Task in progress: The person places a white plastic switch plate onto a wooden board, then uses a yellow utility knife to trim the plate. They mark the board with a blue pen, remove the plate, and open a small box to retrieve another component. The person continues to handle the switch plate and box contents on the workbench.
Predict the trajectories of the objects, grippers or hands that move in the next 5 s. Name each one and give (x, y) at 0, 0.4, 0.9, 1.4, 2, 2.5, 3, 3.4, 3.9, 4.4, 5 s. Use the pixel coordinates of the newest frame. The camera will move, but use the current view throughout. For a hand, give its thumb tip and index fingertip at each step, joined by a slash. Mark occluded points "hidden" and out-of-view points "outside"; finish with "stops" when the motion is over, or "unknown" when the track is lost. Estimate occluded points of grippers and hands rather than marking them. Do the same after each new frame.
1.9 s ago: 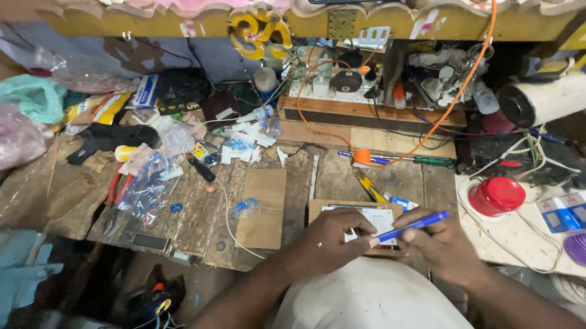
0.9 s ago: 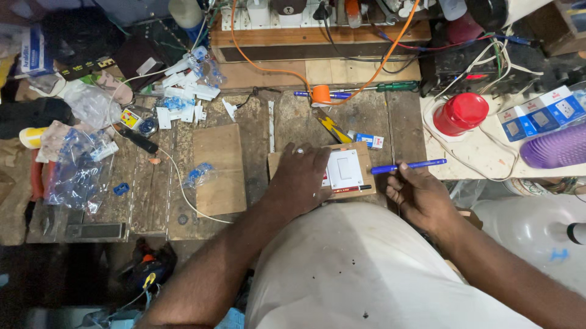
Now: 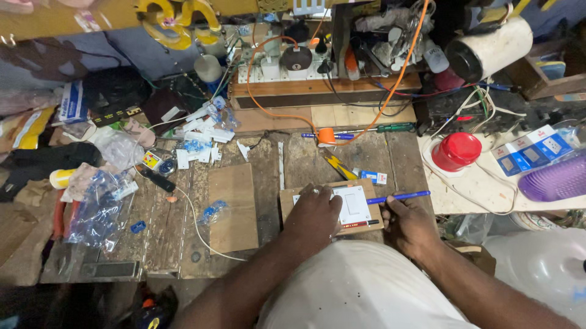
blue marker pen: (399, 197) (382, 176) (234, 218) (235, 240) (233, 227) (390, 175) (400, 196) (417, 195) (405, 198) (393, 199) (407, 186)
blue pen cap: (375, 201) (367, 183) (273, 222) (276, 226) (273, 225) (374, 180) (375, 200) (385, 187) (394, 186) (384, 194) (377, 182)
left hand: (339, 228)/(332, 202) (329, 223)/(326, 213) (325, 229)/(323, 221) (316, 236)/(316, 229) (322, 223)/(320, 218) (325, 225)/(326, 210) (343, 227)/(338, 203) (343, 230)/(338, 203) (339, 234)/(336, 200) (338, 235)/(334, 202) (338, 227)/(336, 195)
right hand: (388, 197)/(389, 202) (376, 177)/(376, 180) (246, 229)/(231, 223) (243, 252)/(235, 250) (243, 240)/(230, 239) (381, 174)/(379, 175) (387, 193)/(386, 196) (402, 190)/(400, 187) (403, 206)/(402, 182) (388, 201)/(391, 198) (401, 187)/(403, 175)

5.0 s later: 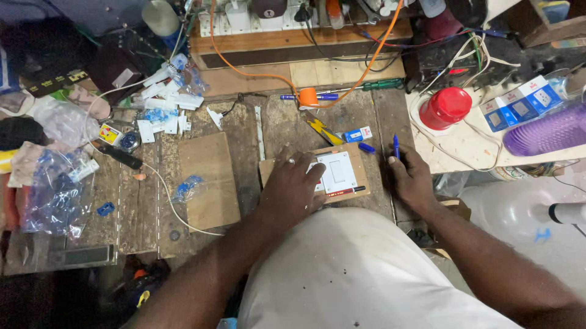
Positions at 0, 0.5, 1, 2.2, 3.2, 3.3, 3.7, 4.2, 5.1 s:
blue marker pen: (396, 152) (375, 154) (333, 143) (367, 133) (348, 138) (351, 150) (359, 171) (337, 171) (372, 163)
left hand: (323, 201)/(320, 166) (320, 194)/(315, 168) (316, 190)/(309, 164) (316, 187)/(312, 161) (320, 189)/(316, 161) (319, 190)/(315, 163) (318, 191)/(313, 164) (319, 193)/(310, 165) (316, 196)/(310, 169)
right hand: (390, 154)/(393, 140) (363, 153)/(358, 145) (323, 152)/(326, 151) (356, 140)/(354, 135) (344, 149)/(342, 143) (346, 153)/(343, 146) (350, 177)/(345, 171) (329, 180)/(325, 174) (359, 171)/(355, 166)

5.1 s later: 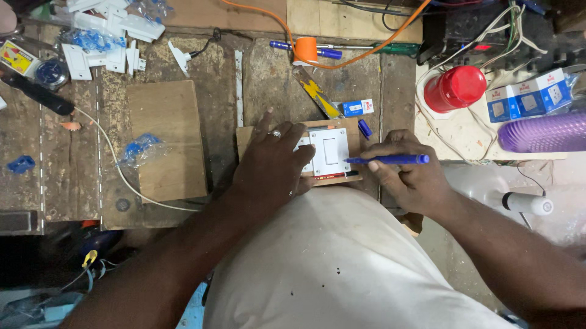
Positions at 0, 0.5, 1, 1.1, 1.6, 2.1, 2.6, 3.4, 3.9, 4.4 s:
blue marker pen: (388, 160) (384, 170) (377, 165) (373, 159) (358, 172) (330, 174) (323, 176) (327, 172) (339, 131) (321, 135)
right hand: (370, 167)/(365, 159) (369, 174)/(365, 166) (358, 174)/(357, 167) (359, 175)/(358, 167) (343, 179)/(342, 173) (319, 182)/(315, 171) (315, 185)/(310, 173) (319, 182)/(316, 173) (323, 141)/(320, 138) (314, 147)/(312, 141)

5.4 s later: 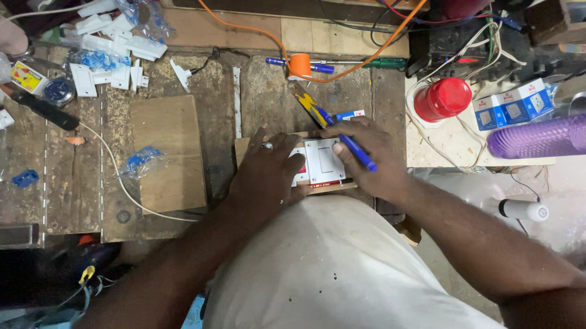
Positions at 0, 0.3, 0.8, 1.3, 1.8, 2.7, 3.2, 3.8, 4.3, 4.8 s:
blue marker pen: (350, 144) (328, 149) (327, 152) (326, 154) (324, 154) (323, 154) (311, 152) (266, 147) (250, 164) (259, 140)
left hand: (306, 193)/(298, 162) (308, 191)/(300, 152) (313, 194)/(304, 142) (299, 203)/(296, 147) (280, 198)/(271, 156) (272, 169)/(248, 137) (268, 172)/(243, 138) (263, 175)/(238, 141) stops
right hand: (331, 153)/(327, 131) (321, 191)/(319, 137) (325, 194)/(317, 142) (323, 197)/(315, 145) (321, 198)/(313, 145) (322, 196)/(313, 144) (311, 174)/(298, 138) (260, 161)/(258, 156) (248, 175)/(239, 165) (250, 159)/(247, 150)

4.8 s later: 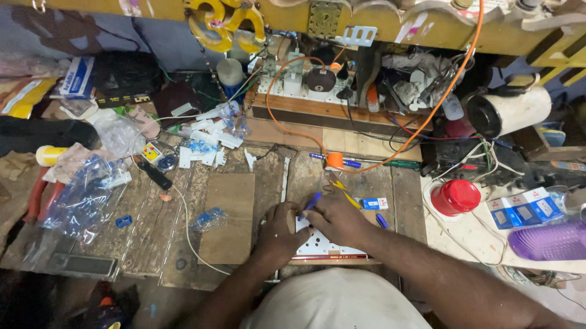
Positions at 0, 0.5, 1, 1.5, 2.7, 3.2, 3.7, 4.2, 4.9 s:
blue marker pen: (312, 203) (306, 201) (342, 203) (345, 204) (349, 208) (345, 237) (332, 257) (344, 241) (314, 241)
right hand: (305, 215)/(303, 209) (303, 214)/(300, 209) (335, 213)/(332, 208) (336, 209)/(333, 207) (336, 215)/(334, 212) (334, 242)/(332, 237) (323, 249)/(320, 245) (333, 245)/(329, 241) (306, 248)/(301, 241)

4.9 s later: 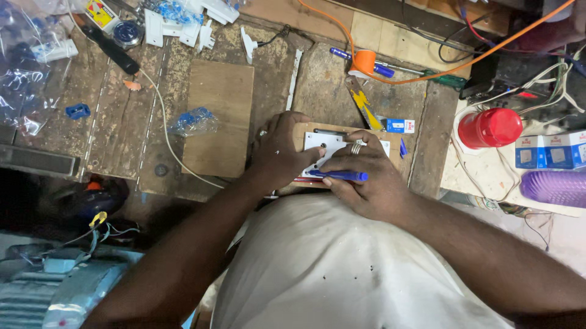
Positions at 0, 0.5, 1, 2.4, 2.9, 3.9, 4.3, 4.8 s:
blue marker pen: (340, 175) (333, 196) (333, 176) (380, 139) (367, 155) (361, 156) (385, 126) (359, 130)
right hand: (327, 182)/(322, 172) (320, 195)/(310, 182) (324, 188)/(317, 180) (361, 146)/(360, 137) (348, 162)/(345, 152) (342, 166)/(336, 154) (365, 132)/(365, 128) (350, 138)/(351, 130)

